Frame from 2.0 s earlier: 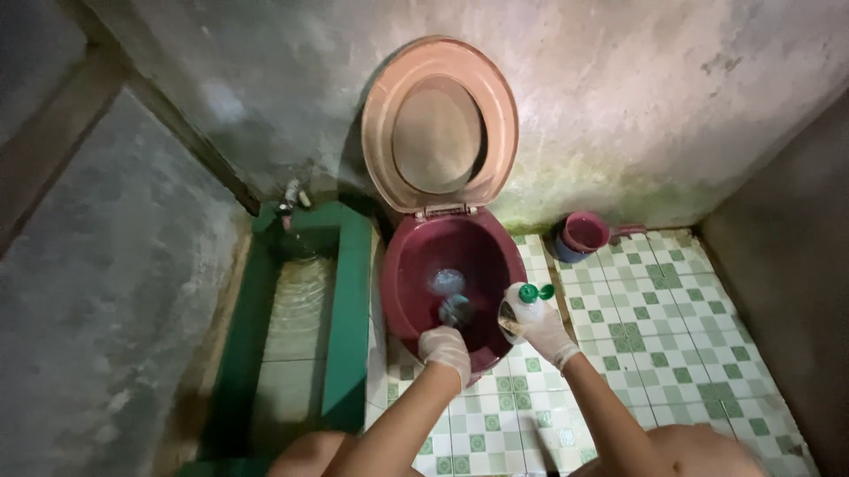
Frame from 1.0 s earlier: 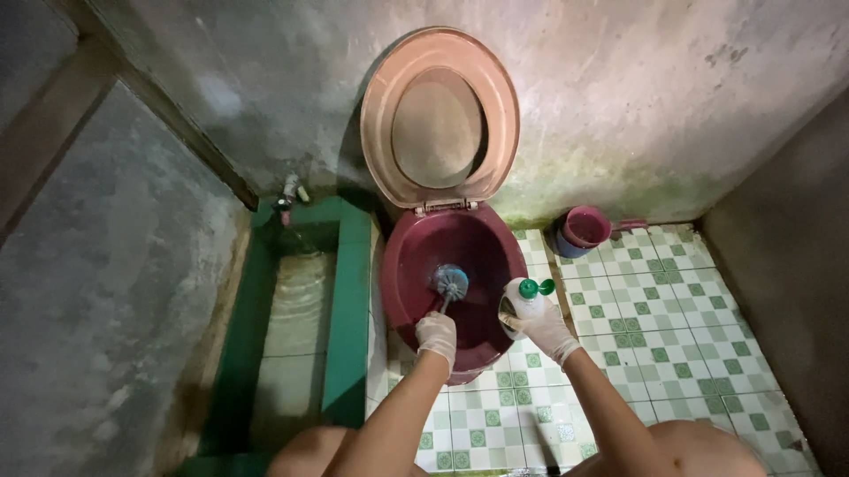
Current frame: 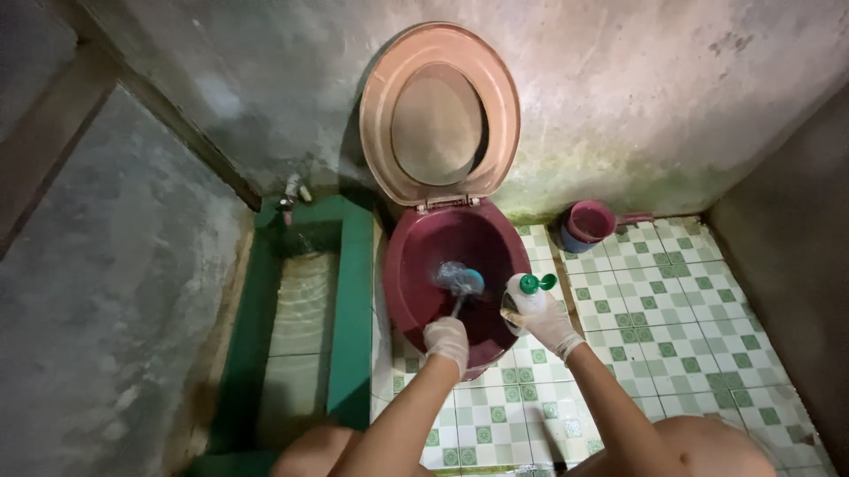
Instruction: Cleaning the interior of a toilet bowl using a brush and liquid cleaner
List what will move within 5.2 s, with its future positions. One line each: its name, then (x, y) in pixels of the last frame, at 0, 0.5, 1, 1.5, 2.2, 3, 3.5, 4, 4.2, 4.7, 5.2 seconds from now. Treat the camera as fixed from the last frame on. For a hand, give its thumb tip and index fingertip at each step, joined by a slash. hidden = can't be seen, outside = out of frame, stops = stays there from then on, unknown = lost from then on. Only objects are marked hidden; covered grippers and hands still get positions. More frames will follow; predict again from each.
blue toilet brush: (464, 291) (469, 307) (474, 312) (470, 317) (460, 314) (452, 293) (459, 295) (473, 304) (447, 287) (460, 289) (457, 315)
left hand: (449, 339)/(452, 336) (453, 349)/(455, 350) (471, 360)/(471, 362) (468, 359)/(462, 358) (458, 351)/(449, 340) (443, 328)/(428, 323) (448, 328)/(437, 325) (457, 363)/(457, 351) (436, 324)/(433, 324) (443, 340)/(444, 334) (441, 340)/(440, 334)

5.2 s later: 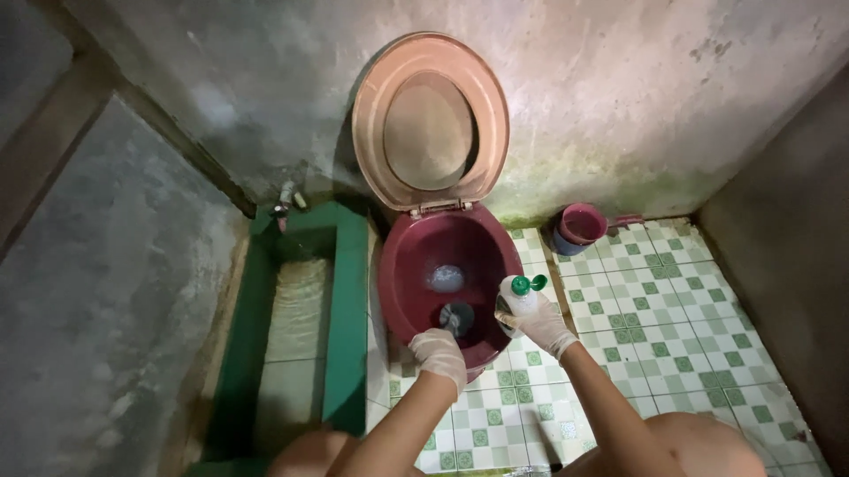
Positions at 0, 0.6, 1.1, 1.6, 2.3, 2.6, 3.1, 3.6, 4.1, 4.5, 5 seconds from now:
blue toilet brush: (454, 321) (458, 311) (466, 320) (462, 321) (465, 308) (451, 295) (456, 292) (466, 285) (472, 302) (472, 295) (467, 268)
white cleaner bottle with green cap: (516, 302) (519, 303) (517, 304) (519, 304) (518, 303) (520, 304) (520, 303) (528, 301) (540, 289) (526, 318) (523, 276)
left hand: (439, 345)/(437, 340) (451, 351)/(446, 342) (463, 366)/(461, 363) (461, 366)/(460, 359) (447, 334)/(439, 331) (443, 338)/(442, 336) (429, 330)/(435, 331) (454, 319)/(451, 329) (453, 351)/(444, 353) (463, 335)/(460, 344) (461, 321)/(459, 323)
right hand: (490, 316)/(511, 293) (488, 316)/(510, 293) (492, 316)/(511, 292) (489, 313)/(510, 290) (491, 314)/(513, 291) (495, 316)/(515, 291) (488, 311)/(510, 287) (495, 298)/(515, 279) (517, 302)/(541, 278) (518, 338)/(536, 331) (503, 292)/(525, 282)

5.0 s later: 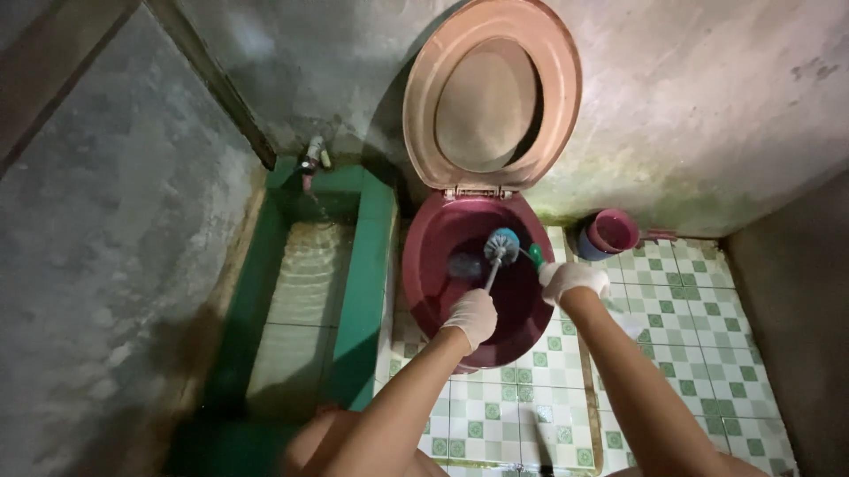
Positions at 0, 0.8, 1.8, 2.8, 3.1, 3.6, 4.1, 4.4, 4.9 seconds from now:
blue toilet brush: (497, 258) (492, 288) (494, 309) (493, 255) (497, 308) (493, 290) (488, 282) (485, 315) (478, 302)
white cleaner bottle with green cap: (564, 280) (593, 270) (580, 306) (574, 308) (576, 309) (571, 308) (574, 307) (569, 305) (566, 301)
left hand: (482, 313)/(478, 315) (477, 331)/(473, 327) (484, 339)/(474, 343) (475, 300)/(472, 307) (476, 341)/(469, 340) (473, 336)/(470, 335) (462, 321)/(458, 318) (458, 350)/(457, 342) (479, 361)/(465, 336)
right hand: (540, 292)/(562, 285) (560, 262)/(565, 266) (549, 313)/(574, 300) (535, 302)/(561, 284) (537, 302)/(564, 284) (529, 296)/(556, 281) stops

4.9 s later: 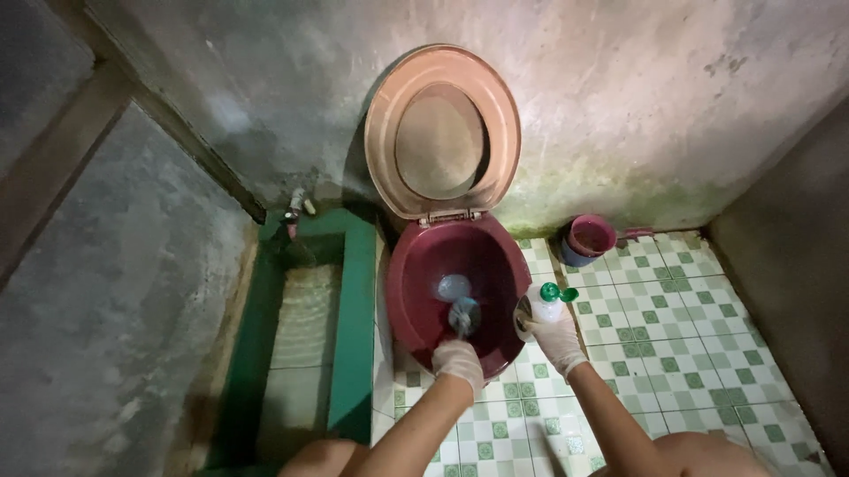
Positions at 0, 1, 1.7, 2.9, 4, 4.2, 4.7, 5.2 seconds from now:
blue toilet brush: (464, 319) (456, 298) (446, 305) (451, 322) (466, 298) (457, 327) (451, 300) (461, 304)
left hand: (472, 376)/(456, 353) (440, 326)/(435, 326) (444, 339)/(442, 339) (445, 367)/(445, 364) (448, 340)/(443, 340) (459, 364)/(459, 363) (442, 339)/(431, 322) (442, 335)/(444, 337)

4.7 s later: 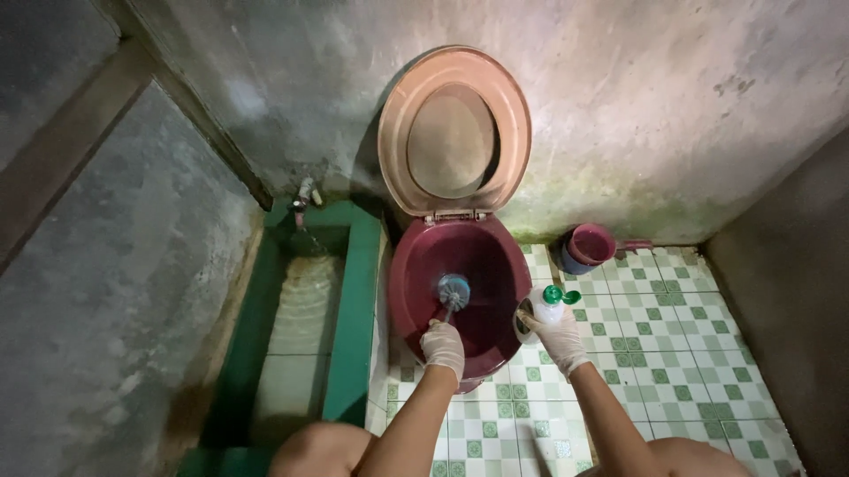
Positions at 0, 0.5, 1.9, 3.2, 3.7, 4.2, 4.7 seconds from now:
blue toilet brush: (452, 299) (461, 304) (453, 313) (465, 303) (461, 298) (454, 300) (464, 316)
left hand: (441, 337)/(430, 320) (441, 333)/(443, 336) (458, 355)/(452, 348) (455, 351)/(451, 343) (448, 342)/(443, 339) (450, 342)/(432, 327) (446, 359)/(444, 348)

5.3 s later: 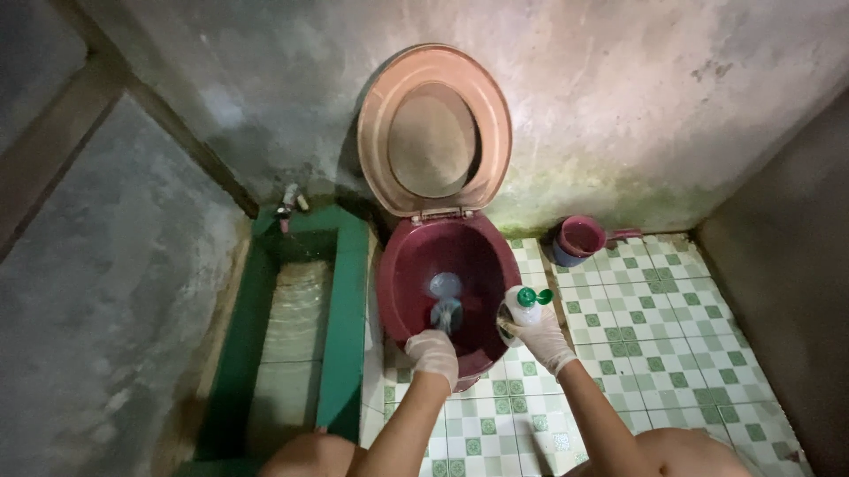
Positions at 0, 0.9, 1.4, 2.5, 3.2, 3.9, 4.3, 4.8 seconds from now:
blue toilet brush: (444, 318) (445, 302) (441, 320) (448, 304) (445, 314) (462, 319) (450, 304) (444, 305)
left hand: (438, 352)/(436, 347) (432, 342)/(436, 331) (452, 353)/(451, 347) (455, 340)/(454, 338) (460, 349)/(453, 340) (467, 345)/(454, 341) (457, 334)/(452, 332) (446, 340)/(432, 336)

